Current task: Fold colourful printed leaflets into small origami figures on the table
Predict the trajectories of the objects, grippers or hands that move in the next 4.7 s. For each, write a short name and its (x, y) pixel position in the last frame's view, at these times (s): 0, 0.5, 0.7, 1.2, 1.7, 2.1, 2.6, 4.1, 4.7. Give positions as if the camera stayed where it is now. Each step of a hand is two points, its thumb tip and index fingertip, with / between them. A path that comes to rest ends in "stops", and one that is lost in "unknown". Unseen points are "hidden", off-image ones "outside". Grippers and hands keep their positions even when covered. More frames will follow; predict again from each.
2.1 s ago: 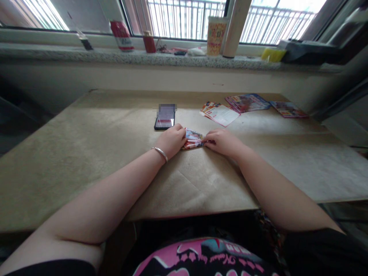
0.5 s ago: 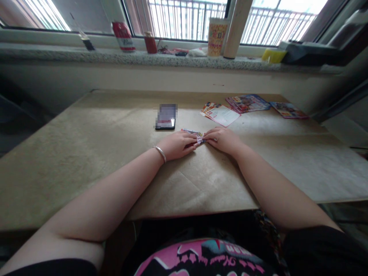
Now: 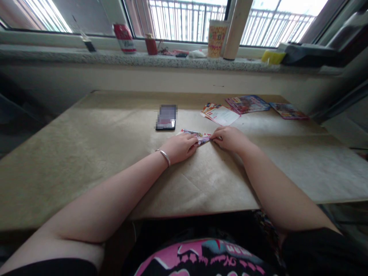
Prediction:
left hand: (198, 146)/(199, 144) (199, 146)/(200, 144) (199, 146)/(201, 143) (198, 147)/(203, 141) (199, 148)/(206, 140) (199, 148)/(205, 140) (197, 148)/(204, 138) (200, 150)/(200, 141) (202, 152)/(204, 140)

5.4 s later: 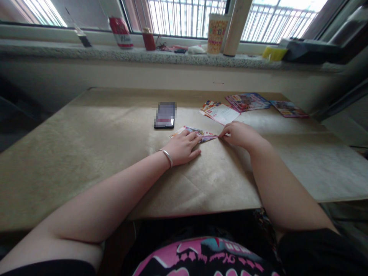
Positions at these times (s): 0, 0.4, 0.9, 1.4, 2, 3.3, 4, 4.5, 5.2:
left hand: (201, 152)/(202, 139) (201, 152)/(202, 139) (201, 152)/(202, 139) (194, 148)/(202, 138) (194, 145)/(201, 139) (190, 141)/(187, 147) (187, 142)/(187, 141) (189, 138)/(187, 140) (193, 142)/(193, 143)
right hand: (224, 137)/(219, 138) (224, 135)/(218, 137) (226, 138)/(221, 138) (214, 140)/(207, 141) (213, 142)/(208, 144) (212, 143)/(207, 144) (209, 142)/(207, 143) (201, 140)/(200, 141) (201, 143)/(200, 143)

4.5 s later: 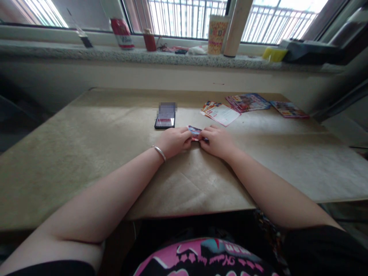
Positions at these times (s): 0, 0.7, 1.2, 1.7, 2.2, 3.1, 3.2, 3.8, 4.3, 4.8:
colourful square leaflet: (195, 133) (196, 138) (197, 138) (197, 139) (195, 136) (195, 137) (194, 137) (195, 136) (198, 134) (196, 142)
left hand: (189, 138)/(188, 140) (193, 142)/(193, 143) (190, 138)/(189, 139) (189, 137)/(187, 137) (185, 134)/(183, 134) (189, 138)/(188, 138) (190, 139)/(189, 139) (193, 145)/(186, 143) (191, 139)/(187, 138) (192, 147)/(195, 140)
right hand: (202, 140)/(200, 141) (201, 144)/(200, 144) (210, 143)/(209, 143) (214, 144)/(214, 143) (218, 142)/(218, 141) (200, 141)/(202, 140) (198, 141)/(199, 142) (203, 144)/(202, 144) (209, 142)/(208, 143) (208, 143)/(207, 145)

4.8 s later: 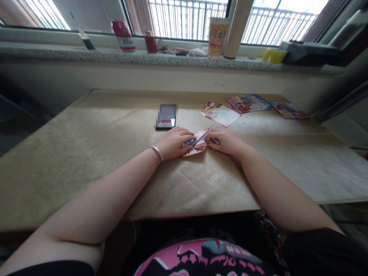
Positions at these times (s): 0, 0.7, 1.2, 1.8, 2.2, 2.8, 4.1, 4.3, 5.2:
left hand: (193, 148)/(196, 141) (194, 150)/(197, 138) (193, 150)/(197, 139) (193, 150)/(197, 141) (193, 149)/(199, 141) (192, 140)/(195, 136) (183, 142)/(185, 140) (183, 148)/(184, 138) (179, 142)/(180, 138)
right hand: (208, 144)/(208, 146) (204, 152)/(205, 141) (206, 149)/(207, 141) (215, 137)/(205, 134) (212, 139)/(207, 137) (210, 139)/(205, 137) (213, 142)/(206, 140) (216, 146)/(208, 140) (217, 139)/(212, 139)

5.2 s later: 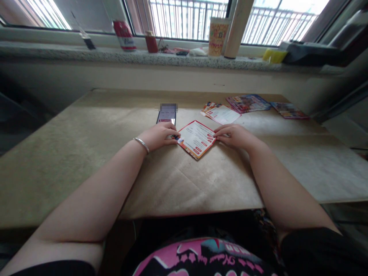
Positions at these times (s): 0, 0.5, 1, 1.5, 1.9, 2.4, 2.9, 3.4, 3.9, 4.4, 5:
colourful square leaflet: (197, 140) (197, 136) (199, 130) (198, 128) (198, 130) (197, 129) (196, 130) (197, 132) stops
left hand: (179, 142)/(180, 137) (179, 143)/(182, 137) (182, 136)/(181, 137) (183, 133)/(181, 129) (182, 133)/(184, 131) (181, 132)/(185, 123) (186, 141)/(191, 136) (194, 157)/(200, 143) (194, 154)/(198, 148) (190, 141)/(188, 143) (187, 140)/(184, 140)
right hand: (216, 138)/(212, 138) (218, 135)/(214, 138) (219, 133)/(217, 136) (208, 133)/(217, 133) (217, 134)/(216, 133) (214, 135)/(216, 134) (212, 142)/(211, 142) (211, 144)/(210, 144) (211, 143)/(210, 144) (210, 145)/(207, 146) (209, 144)/(206, 143)

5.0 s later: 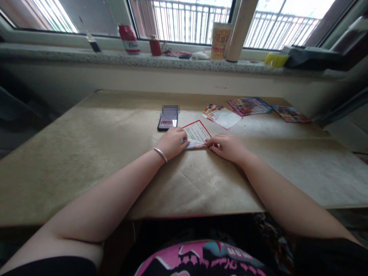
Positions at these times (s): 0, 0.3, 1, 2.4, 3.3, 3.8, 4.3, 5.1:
left hand: (189, 142)/(186, 142) (188, 141)/(185, 141) (186, 138)/(183, 140) (192, 146)/(193, 142) (199, 152)/(203, 141) (201, 154)/(203, 141) (201, 155)/(204, 142) (205, 154)/(209, 142)
right hand: (211, 147)/(208, 146) (209, 147)/(205, 147) (209, 146)/(205, 147) (214, 145)/(208, 145) (213, 144)/(207, 144) (214, 143)/(207, 142) (214, 143)/(207, 143) (218, 143)/(212, 144)

